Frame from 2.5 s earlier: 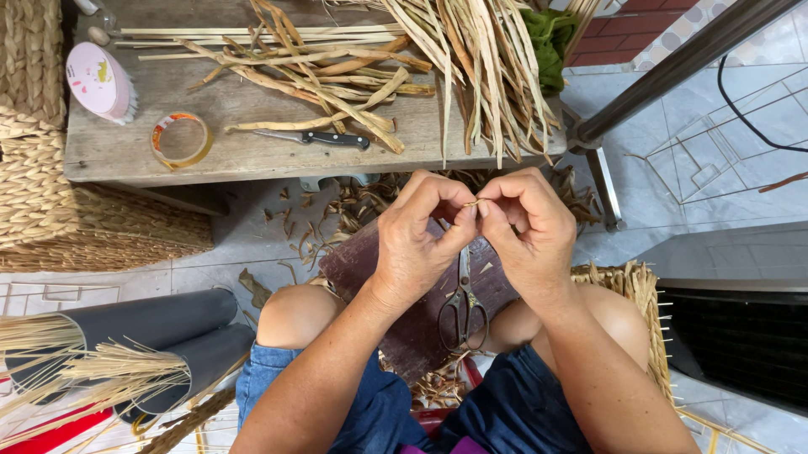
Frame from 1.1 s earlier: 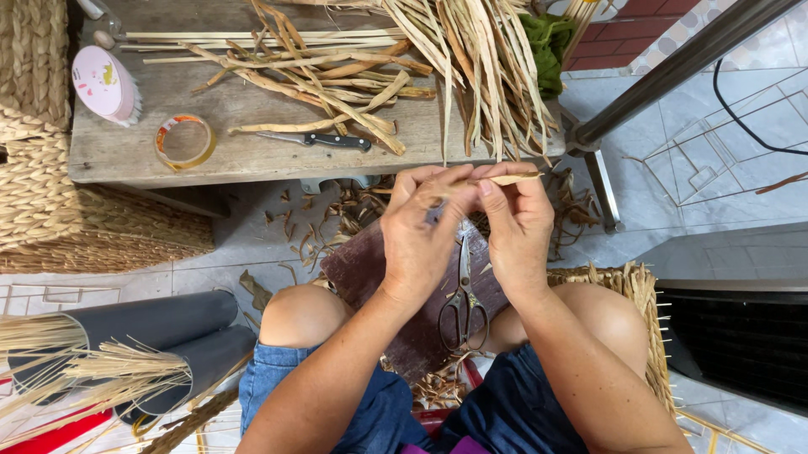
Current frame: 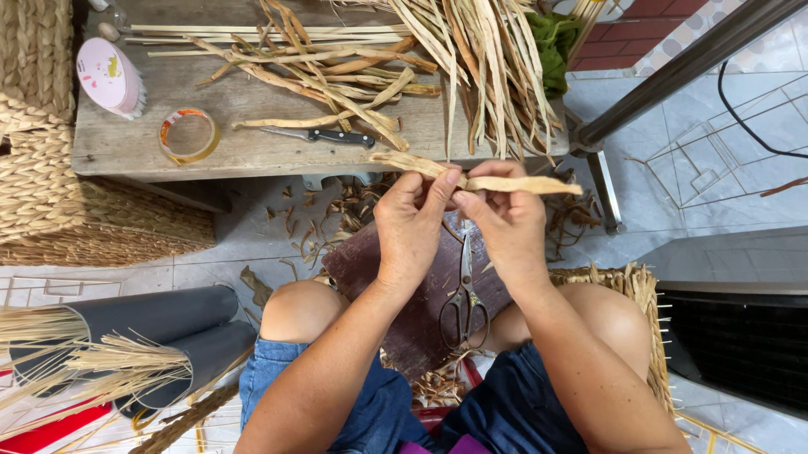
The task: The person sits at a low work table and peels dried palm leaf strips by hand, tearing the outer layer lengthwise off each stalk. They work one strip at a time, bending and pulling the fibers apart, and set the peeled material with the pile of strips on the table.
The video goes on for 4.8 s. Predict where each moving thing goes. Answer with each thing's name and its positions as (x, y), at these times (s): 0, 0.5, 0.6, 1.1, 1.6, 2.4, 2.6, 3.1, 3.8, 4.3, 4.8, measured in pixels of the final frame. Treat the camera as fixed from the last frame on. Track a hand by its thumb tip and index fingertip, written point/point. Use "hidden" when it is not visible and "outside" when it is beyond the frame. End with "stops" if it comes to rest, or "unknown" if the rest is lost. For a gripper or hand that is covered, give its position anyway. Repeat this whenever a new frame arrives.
dried palm leaf strip: (465, 182) (466, 185) (463, 183) (471, 187) (471, 185) (467, 182) (468, 184) (468, 186) (473, 187) (478, 183) (477, 152)
left hand: (449, 175)/(454, 170) (454, 175)/(454, 176) (448, 172)/(450, 174) (461, 181)/(456, 175) (441, 172)/(445, 171) (460, 181)/(456, 180) (443, 172)/(446, 176) (457, 179)/(454, 179) (447, 176)/(451, 178) (440, 172)/(445, 172) (469, 207)/(465, 205)
right hand: (469, 188)/(479, 176) (497, 174)/(497, 169) (489, 179)/(492, 171) (495, 172)/(494, 172) (490, 173)/(490, 172) (488, 174)/(490, 170) (490, 176)/(493, 170) (494, 172)/(496, 169) (498, 171)/(501, 170) (497, 171)/(501, 171) (478, 206)/(471, 194)

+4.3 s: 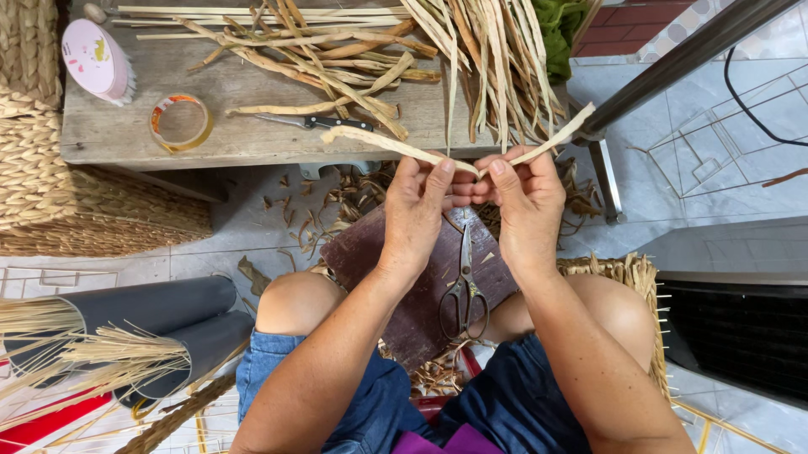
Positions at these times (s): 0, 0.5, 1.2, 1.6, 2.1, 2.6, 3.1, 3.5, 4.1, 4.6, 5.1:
dried palm leaf strip: (480, 173) (479, 141) (466, 113) outside outside hidden hidden hidden hidden hidden hidden
dried palm leaf strip: (336, 84) (336, 84) (336, 84) (336, 84) (336, 84) (322, 53) (385, 201) (427, 204) (475, 197) (487, 198) (483, 208)
left hand: (441, 161)/(446, 161) (470, 197)/(466, 195) (454, 171)/(456, 179) (474, 187)/(465, 169) (474, 180)/(469, 166) (445, 144)/(445, 130) (457, 179)/(461, 159) (494, 194)/(487, 178) (492, 201)/(482, 185) (482, 205)/(474, 193) (475, 212)/(466, 205)
right hand: (499, 160)/(503, 160) (479, 196)/(472, 184) (469, 173)/(452, 168) outside (395, 63)/(390, 60) (397, 70)/(401, 64) (509, 162)/(508, 136) (515, 175)/(529, 163) (509, 197)/(512, 182) (497, 198)/(507, 188) (490, 207)/(501, 199)

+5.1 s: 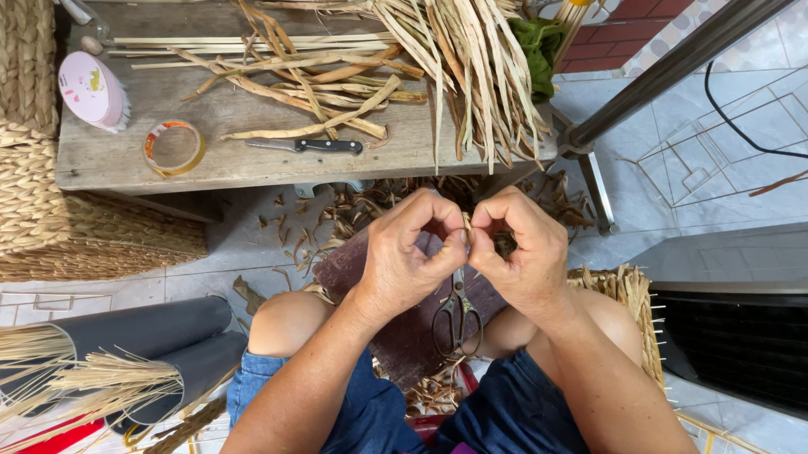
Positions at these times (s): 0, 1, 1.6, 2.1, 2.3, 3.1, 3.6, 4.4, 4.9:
dried palm leaf strip: (467, 227) (460, 228) (464, 228) (460, 219) (461, 217) (446, 196) (454, 197) (463, 192) (452, 190)
left hand: (458, 231)/(449, 225) (459, 228)/(446, 224) (463, 228)/(447, 224) (457, 216)/(447, 207) (457, 218)/(446, 210) (431, 190)/(440, 176) (447, 206)/(440, 178) (440, 193)/(439, 176) (412, 180)/(429, 173)
right hand: (473, 226)/(482, 218) (475, 225)/(480, 219) (476, 221)/(483, 218) (471, 222)/(477, 212) (469, 218)/(475, 207) (489, 197)/(487, 185) (484, 186)/(490, 181) (489, 183)/(493, 182) (474, 183)/(482, 181)

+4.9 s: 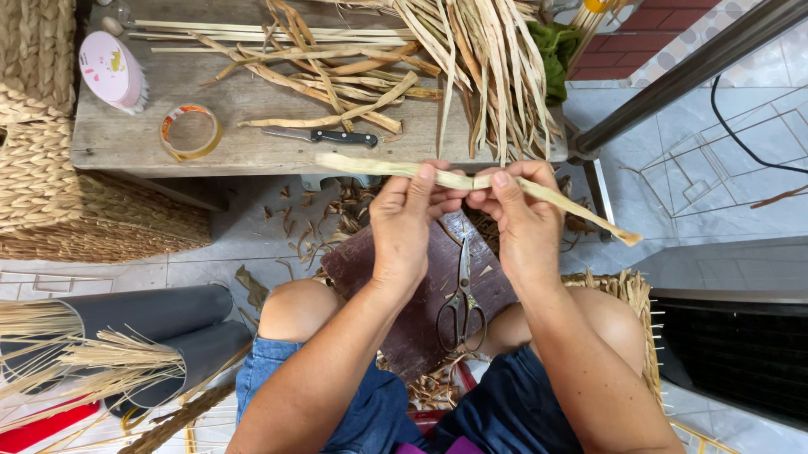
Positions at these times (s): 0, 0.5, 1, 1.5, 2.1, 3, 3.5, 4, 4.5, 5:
dried palm leaf strip: (472, 183) (466, 185) (464, 185) (479, 186) (474, 184) (470, 184) (467, 190) (477, 189) (474, 192) (413, 201)
left hand: (432, 171)/(448, 166) (443, 175)/(455, 175) (445, 177)/(448, 175) (456, 182)/(453, 176) (456, 183)/(452, 178) (438, 173)/(443, 177) (451, 181)/(451, 181) (437, 174)/(441, 177) (467, 207)/(471, 197) (419, 154)/(434, 167)
right hand: (493, 178)/(499, 176) (483, 186)/(491, 177) (494, 182)/(497, 181) (498, 180)/(501, 178) (492, 177)/(496, 176) (487, 182)/(494, 174) (498, 178)/(502, 174) (507, 178)/(512, 173) (474, 225)/(466, 222) (433, 305)/(440, 312)

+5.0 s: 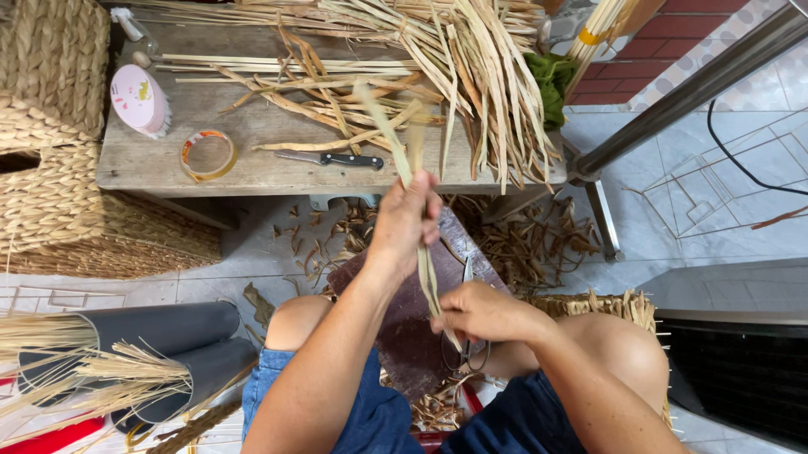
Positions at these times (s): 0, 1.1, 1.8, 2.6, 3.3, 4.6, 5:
dried palm leaf strip: (417, 221) (477, 47) hidden hidden hidden hidden hidden
curved dried palm leaf strip: (346, 141) (346, 141) (368, 122) (469, 230) (481, 238) (484, 258) (489, 221)
left hand: (422, 176)/(436, 188) (469, 198)/(465, 187) (430, 169)/(422, 145) (486, 221)/(488, 202) (483, 226)/(476, 215) (482, 227)/(474, 220) (484, 221)/(478, 206)
right hand: (436, 322)/(442, 329) (456, 75)/(455, 51) (438, 124)/(434, 106) (517, 219)/(526, 199) (495, 219)/(503, 208) (496, 217)/(503, 216) (519, 202)/(515, 198)

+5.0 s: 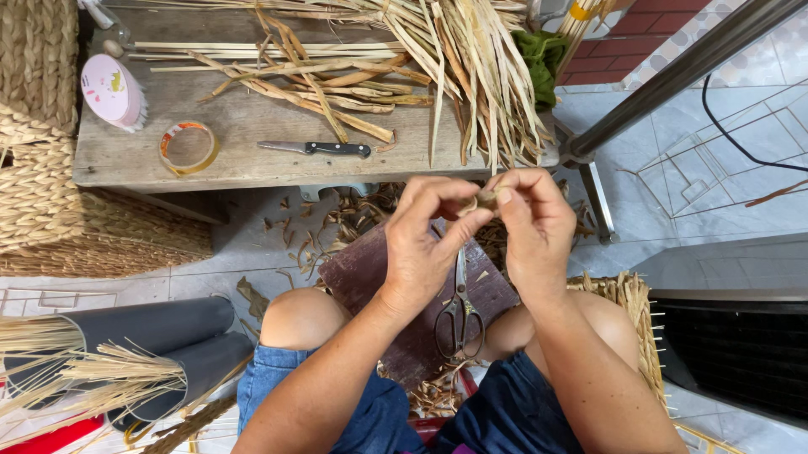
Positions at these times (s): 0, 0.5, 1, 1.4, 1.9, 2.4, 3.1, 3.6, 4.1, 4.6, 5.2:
curved dried palm leaf strip: (477, 208) (458, 193) (456, 188) (465, 183) (458, 188) (462, 187) (454, 188) (451, 190) (448, 188) (449, 188) (452, 193)
left hand: (472, 207)/(465, 192) (438, 187)/(445, 180) (440, 182)/(447, 171) (426, 176)/(439, 172) (440, 182)/(448, 175) (451, 192)/(442, 173) (435, 184)/(432, 175) (429, 179)/(434, 184) (437, 183)/(437, 182) (444, 186)/(439, 189) (446, 186)/(444, 181)
right hand: (508, 187)/(504, 183) (478, 187)/(486, 178) (506, 177)/(498, 177) (495, 177)/(492, 174) (501, 177)/(493, 179) (493, 180)/(491, 175) (474, 185)/(476, 182) (463, 188)/(470, 186) (472, 187)/(479, 183) (481, 184)/(486, 183) (481, 182)/(485, 181)

